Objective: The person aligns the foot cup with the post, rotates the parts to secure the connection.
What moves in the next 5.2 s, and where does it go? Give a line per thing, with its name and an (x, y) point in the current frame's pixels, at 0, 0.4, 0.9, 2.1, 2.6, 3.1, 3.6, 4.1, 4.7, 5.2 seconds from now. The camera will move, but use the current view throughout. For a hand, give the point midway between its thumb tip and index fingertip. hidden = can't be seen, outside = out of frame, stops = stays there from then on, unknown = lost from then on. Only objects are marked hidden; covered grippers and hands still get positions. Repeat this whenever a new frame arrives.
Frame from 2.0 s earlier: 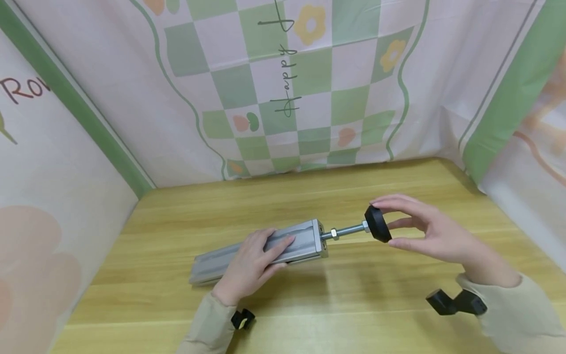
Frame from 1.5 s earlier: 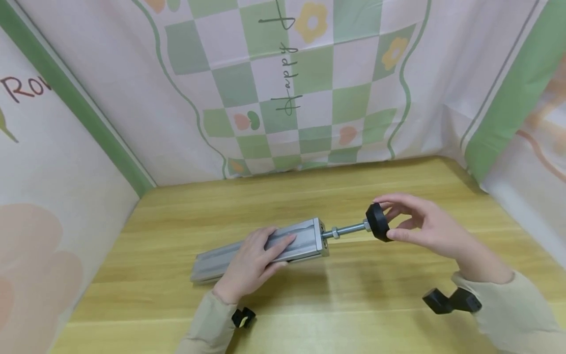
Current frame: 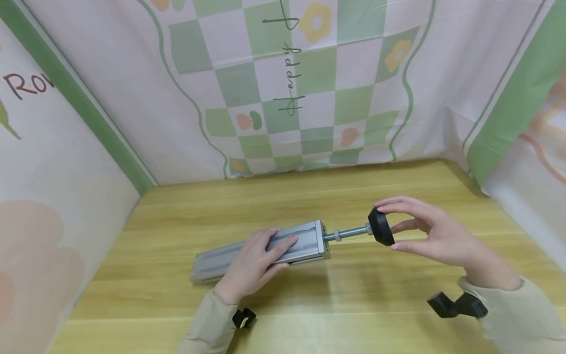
right hand: (396, 228) (392, 221) (392, 217) (391, 229) (389, 221) (389, 227) (391, 230) (391, 228) (394, 224) (391, 231)

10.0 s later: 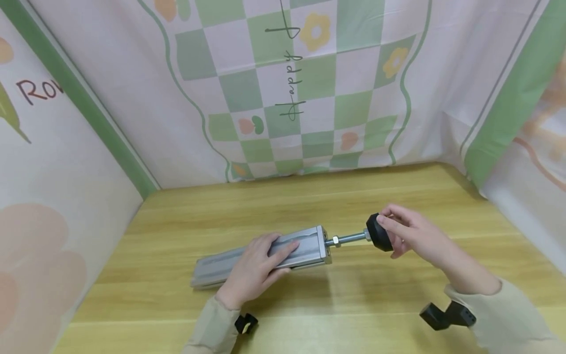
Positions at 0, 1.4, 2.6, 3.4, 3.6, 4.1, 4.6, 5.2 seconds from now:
right hand: (389, 221) (389, 222) (391, 231) (389, 224) (390, 224) (388, 229) (391, 238) (388, 232)

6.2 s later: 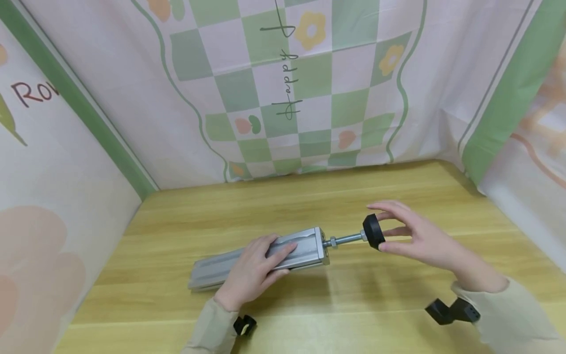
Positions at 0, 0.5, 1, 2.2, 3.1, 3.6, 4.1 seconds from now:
right hand: (383, 225) (387, 238) (385, 229) (387, 239) (386, 234) (385, 227) (381, 227)

